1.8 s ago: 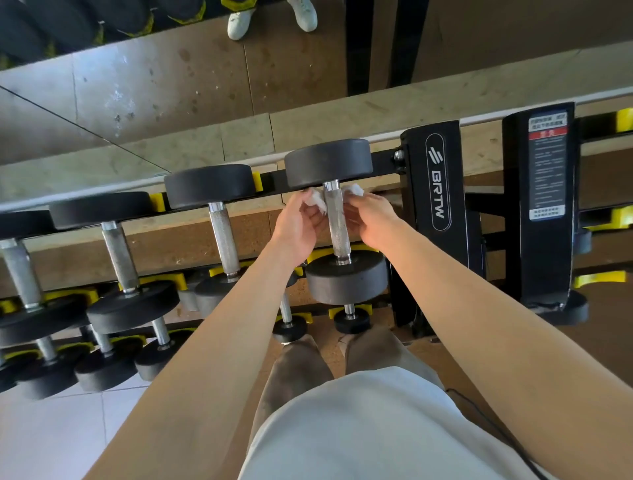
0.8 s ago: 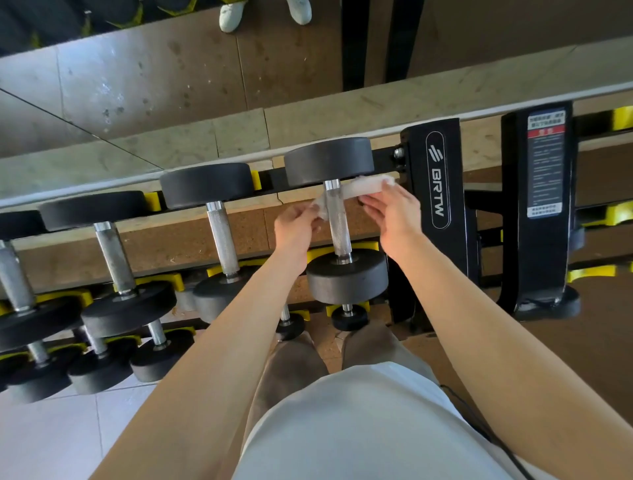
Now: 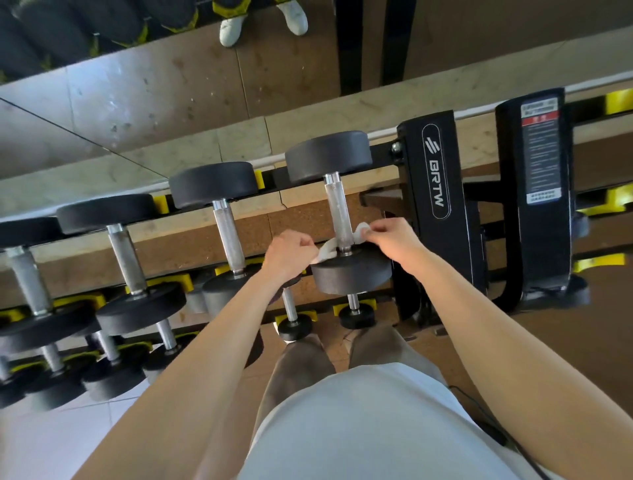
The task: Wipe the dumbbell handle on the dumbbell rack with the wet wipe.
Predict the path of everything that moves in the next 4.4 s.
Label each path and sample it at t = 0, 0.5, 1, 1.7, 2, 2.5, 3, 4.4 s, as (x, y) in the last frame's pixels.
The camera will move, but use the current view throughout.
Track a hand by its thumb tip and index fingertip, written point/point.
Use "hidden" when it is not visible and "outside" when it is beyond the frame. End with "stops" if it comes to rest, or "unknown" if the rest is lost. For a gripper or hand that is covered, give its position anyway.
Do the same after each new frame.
white wet wipe: (334, 244) (348, 244) (354, 245) (352, 218) (327, 226) (302, 241) (281, 327) (348, 297)
left hand: (310, 251)/(315, 259) (332, 253)/(330, 262) (343, 246)/(345, 249) (337, 201)/(329, 211) (298, 229)/(294, 234) (293, 242)/(290, 238) (275, 332)/(271, 328) (335, 304)/(340, 297)
right hand: (362, 230)/(360, 239) (355, 241)/(358, 249) (359, 243)/(367, 252) (364, 222)/(364, 228) (367, 221)/(366, 217) (333, 245)/(332, 223) (293, 331)/(297, 313) (351, 299)/(356, 292)

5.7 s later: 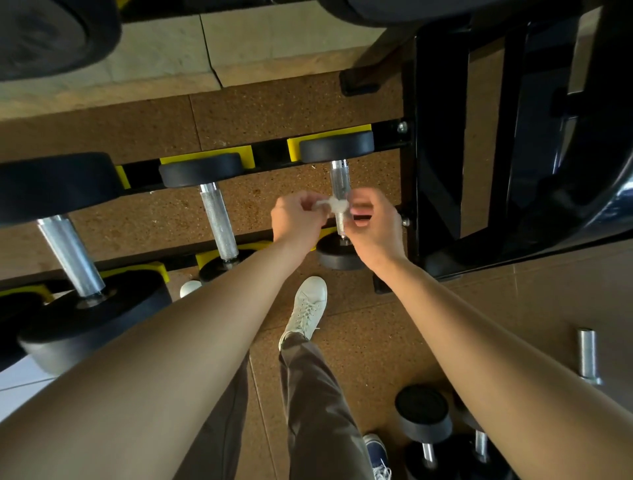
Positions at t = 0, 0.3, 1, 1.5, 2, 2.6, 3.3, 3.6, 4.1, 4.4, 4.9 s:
white wet wipe: (336, 205) (332, 186) (347, 194) (347, 210) (341, 187) (337, 170) (326, 186) (342, 203) (337, 234) (358, 231) (290, 187)
left hand: (323, 202)/(323, 194) (325, 187)/(325, 184) (334, 195)/(334, 201) (338, 204)/(341, 207) (330, 188)/(324, 184) (326, 165)/(320, 166) (308, 182)/(303, 178) (324, 203)/(319, 201) (315, 237)/(304, 238) (345, 237)/(341, 231) (291, 187)/(290, 189)
right hand: (342, 220)/(350, 194) (339, 219)/(348, 196) (344, 223)/(349, 204) (343, 224)/(351, 194) (347, 195)/(352, 177) (356, 168)/(359, 160) (348, 183)/(350, 182) (361, 199)/(365, 197) (352, 238)/(353, 235) (377, 229)/(380, 225) (358, 207)/(361, 193)

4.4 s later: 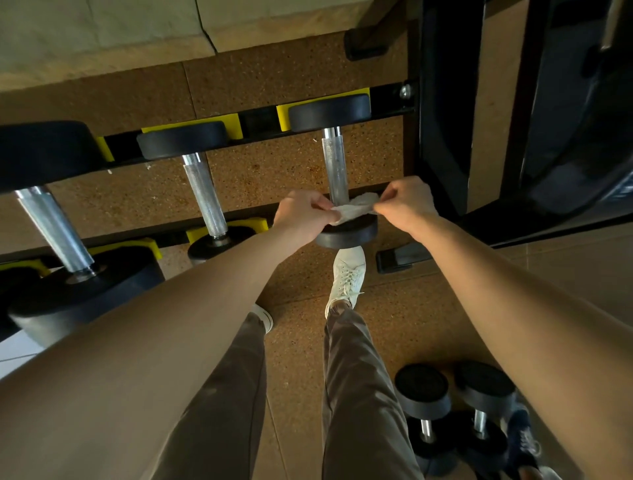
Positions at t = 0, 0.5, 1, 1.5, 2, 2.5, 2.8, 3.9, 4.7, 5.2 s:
white wet wipe: (354, 208) (280, 160) (345, 134) (357, 137) (364, 170) (364, 208) (310, 223) (259, 237) (179, 177) (205, 223)
left hand: (339, 213)/(335, 207) (280, 160)/(280, 162) (319, 146)/(320, 143) (326, 136)/(319, 136) (326, 183)/(326, 175) (332, 208)/(333, 207) (308, 211)/(310, 220) (221, 250)/(220, 228) (174, 177)/(170, 171) (203, 220)/(204, 218)
right hand: (374, 205)/(379, 201) (353, 181)/(358, 167) (349, 148)/(342, 142) (374, 141)/(375, 134) (396, 170)/(392, 161) (392, 206)/(396, 210) (372, 210)/(371, 200) (263, 238)/(263, 221) (211, 233)/(225, 191) (194, 239)/(191, 212)

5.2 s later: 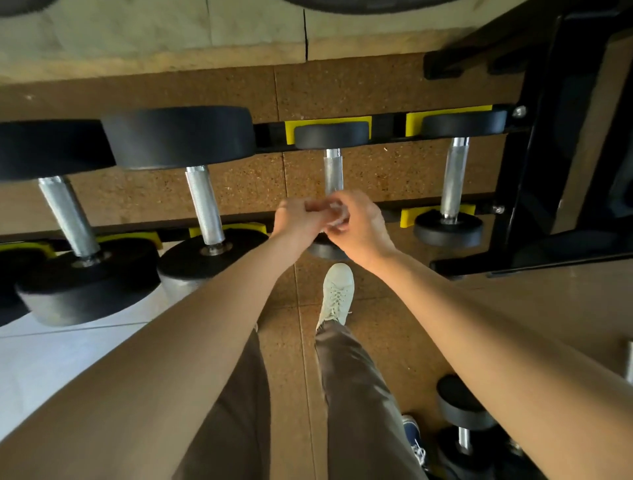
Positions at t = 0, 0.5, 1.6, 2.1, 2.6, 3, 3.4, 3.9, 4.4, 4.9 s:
white wet wipe: (337, 213) (342, 190) (316, 156) (327, 169) (343, 196) (330, 224) (320, 226) (340, 217) (356, 170) (310, 163)
left hand: (336, 209)/(334, 208) (324, 196)/(334, 187) (278, 152)/(276, 157) (300, 180)/(297, 190) (309, 208)/(302, 204) (284, 223)/(284, 219) (273, 228)/(275, 222) (336, 214)/(338, 211) (312, 175)/(322, 174) (306, 162)/(301, 166)
right hand: (325, 226)/(327, 201) (346, 197)/(346, 213) (346, 160)/(354, 156) (361, 168)/(363, 169) (380, 193)/(387, 198) (367, 223)/(373, 218) (360, 220)/(368, 217) (333, 230)/(337, 202) (364, 174)/(361, 160) (335, 168)/(335, 157)

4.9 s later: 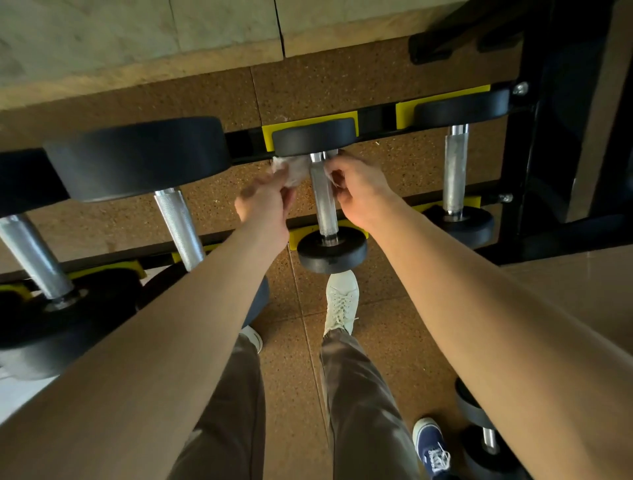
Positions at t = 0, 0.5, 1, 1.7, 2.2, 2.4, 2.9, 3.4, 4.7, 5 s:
white wet wipe: (295, 169) (293, 169) (295, 178) (347, 196) (349, 227) (320, 237) (236, 259) (152, 256) (175, 197) (168, 195)
left hand: (290, 168)/(286, 173) (273, 172)/(270, 172) (268, 180)/(266, 178) (305, 210)/(309, 201) (319, 228)/(318, 234) (295, 243)/(291, 256) (224, 260)/(223, 257) (141, 273)/(132, 234) (152, 190)/(149, 200) (146, 197)/(139, 198)
right hand: (323, 171)/(323, 160) (328, 166)/(327, 157) (337, 176)/(334, 166) (385, 189)/(381, 180) (381, 211)/(385, 233) (351, 230)/(344, 233) (245, 273)/(249, 266) (171, 254)/(168, 246) (205, 188)/(200, 186) (197, 187)/(192, 184)

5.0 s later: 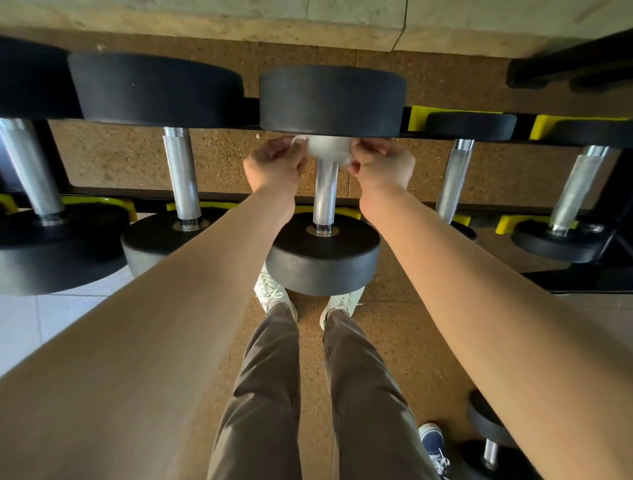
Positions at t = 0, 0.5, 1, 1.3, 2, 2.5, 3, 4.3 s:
white wet wipe: (327, 147) (337, 158) (336, 189) (320, 204) (324, 226) (245, 148) (311, 168) (346, 188)
left hand: (303, 144)/(300, 144) (311, 163)/(305, 163) (311, 187)/(304, 186) (297, 198)/(291, 195) (300, 218)/(299, 215) (265, 162)/(258, 157) (311, 164)/(316, 163) (305, 185)/(314, 184)
right hand: (356, 147)/(356, 142) (366, 157)/(369, 151) (363, 189)/(366, 181) (347, 203)/(352, 197) (349, 222)/(354, 219) (345, 199)/(344, 191) (337, 155)/(321, 152) (355, 192)/(348, 178)

